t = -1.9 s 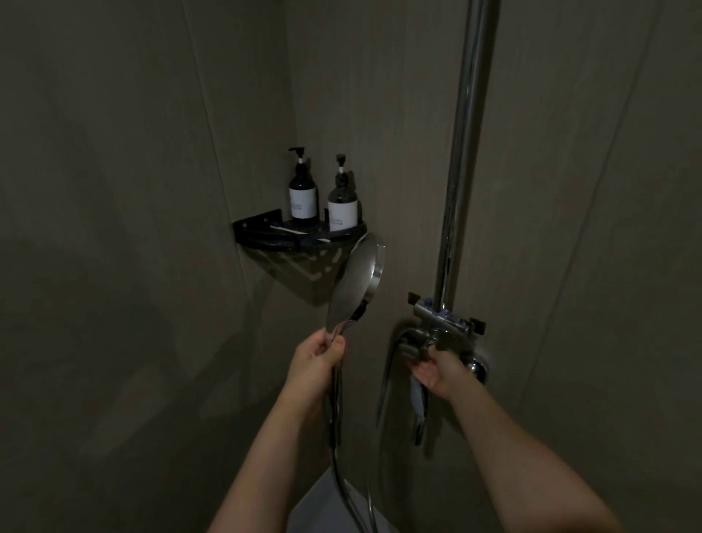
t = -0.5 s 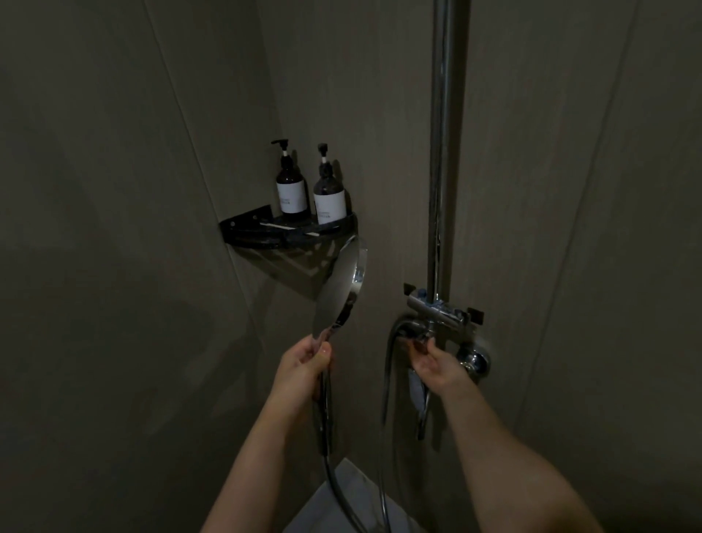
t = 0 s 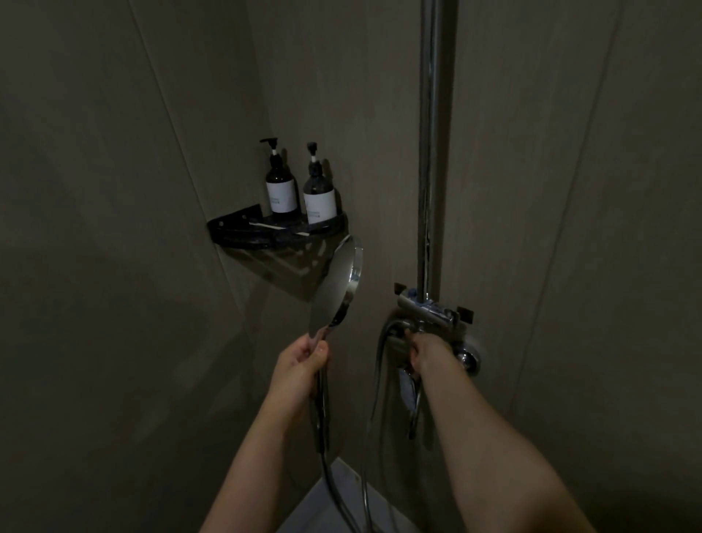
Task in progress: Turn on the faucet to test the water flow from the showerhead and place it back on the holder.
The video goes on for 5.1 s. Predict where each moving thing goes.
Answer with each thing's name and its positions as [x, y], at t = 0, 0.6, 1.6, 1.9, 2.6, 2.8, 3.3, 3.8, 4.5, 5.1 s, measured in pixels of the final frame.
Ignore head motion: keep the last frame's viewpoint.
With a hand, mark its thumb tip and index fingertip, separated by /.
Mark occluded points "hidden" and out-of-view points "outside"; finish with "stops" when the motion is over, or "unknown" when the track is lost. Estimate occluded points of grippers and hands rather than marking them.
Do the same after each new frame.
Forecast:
chrome handheld showerhead: [338, 286] [338, 291] [323, 292] [321, 291] [328, 288] [323, 298] [304, 325] [293, 324] [299, 324] [300, 330]
left hand: [324, 344]/[330, 354] [326, 352]/[334, 357] [309, 348]/[317, 351] [309, 346]/[321, 340] [313, 350]/[316, 358] [307, 357]/[312, 360] [297, 392]/[297, 406] [286, 390]/[287, 405] [292, 389]/[296, 392] [295, 393]/[293, 409]
right hand: [400, 330]/[408, 337] [410, 342]/[402, 334] [404, 337]/[408, 348] [406, 351]/[411, 355] [407, 332]/[403, 343] [406, 329]/[407, 350] [410, 400]/[412, 403] [409, 400]/[409, 408] [408, 402]/[403, 412] [391, 387]/[380, 389]

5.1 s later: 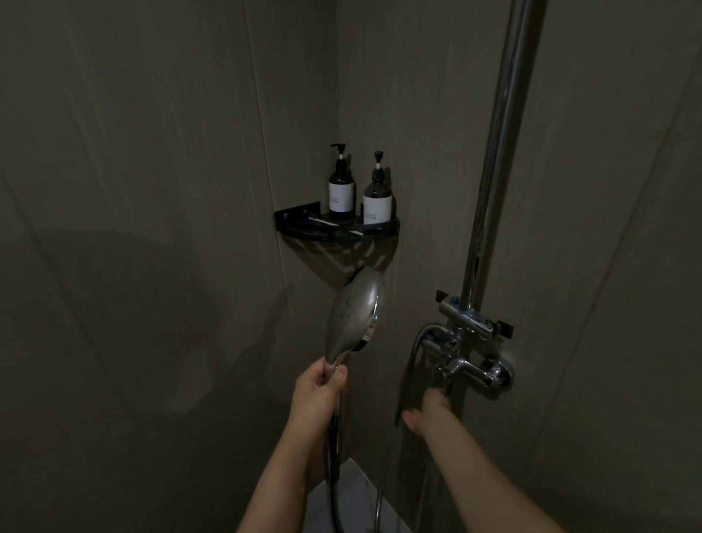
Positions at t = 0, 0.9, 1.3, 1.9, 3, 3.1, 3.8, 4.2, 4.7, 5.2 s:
chrome handheld showerhead: [354, 313] [355, 315] [350, 313] [356, 315] [351, 318] [358, 318] [366, 318] [360, 316] [350, 319] [376, 320]
left hand: [343, 368]/[342, 380] [343, 367]/[339, 381] [338, 367]/[336, 379] [343, 367]/[339, 380] [339, 369]/[340, 381] [347, 369]/[347, 381] [353, 368]/[354, 379] [345, 367]/[346, 377] [336, 370]/[342, 378] [360, 370]/[361, 381]
right hand: [423, 386]/[411, 387] [405, 333]/[380, 334] [426, 395]/[424, 403] [404, 380]/[395, 384] [436, 341]/[438, 361] [437, 330]/[439, 351] [452, 338]/[439, 348] [453, 346]/[448, 348] [448, 353]/[444, 347] [431, 391]/[435, 403]

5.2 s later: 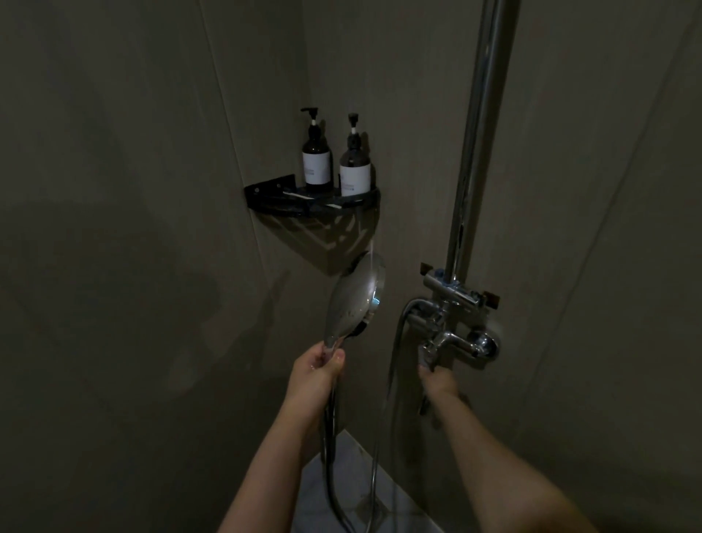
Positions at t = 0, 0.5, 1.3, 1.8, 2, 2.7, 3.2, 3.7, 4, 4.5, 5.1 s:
chrome handheld showerhead: [355, 299] [353, 299] [342, 306] [340, 310] [341, 310] [336, 302] [345, 285] [346, 287] [344, 282] [349, 282] [354, 273]
left hand: [340, 353]/[341, 364] [339, 352]/[339, 362] [328, 362]/[324, 375] [327, 365]/[323, 378] [329, 365]/[326, 377] [328, 355]/[326, 367] [338, 348]/[344, 345] [340, 348]/[344, 337] [340, 345]/[347, 335] [344, 347]/[351, 332] [347, 332]/[350, 327]
right hand: [418, 365]/[422, 377] [422, 365]/[420, 380] [408, 341]/[383, 348] [387, 307]/[359, 313] [387, 306]/[357, 309] [418, 310]/[391, 303] [439, 327]/[413, 316] [439, 310]/[416, 300] [415, 345]/[406, 348] [415, 383]/[411, 386] [379, 383]/[376, 380]

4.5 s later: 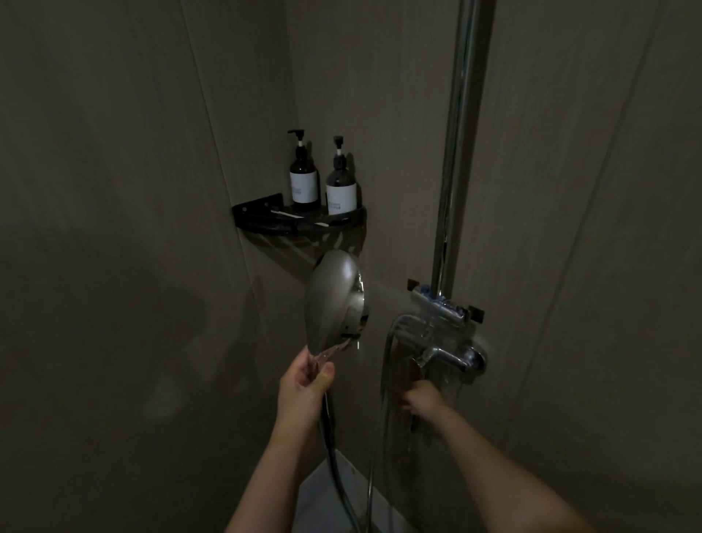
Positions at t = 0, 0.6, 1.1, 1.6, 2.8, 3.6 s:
chrome handheld showerhead: [336, 301] [341, 291] [378, 286] [418, 279] [515, 191] [476, 184]
left hand: [332, 366]/[338, 351] [334, 351]/[337, 346] [368, 337]/[383, 335] [381, 339]/[392, 326] [489, 345]/[477, 333] [460, 338]/[463, 336]
right hand: [405, 399]/[401, 403] [368, 401]/[365, 398] [347, 403]/[342, 385] [392, 339]/[398, 336] [470, 249]/[474, 252] [452, 241]/[462, 241]

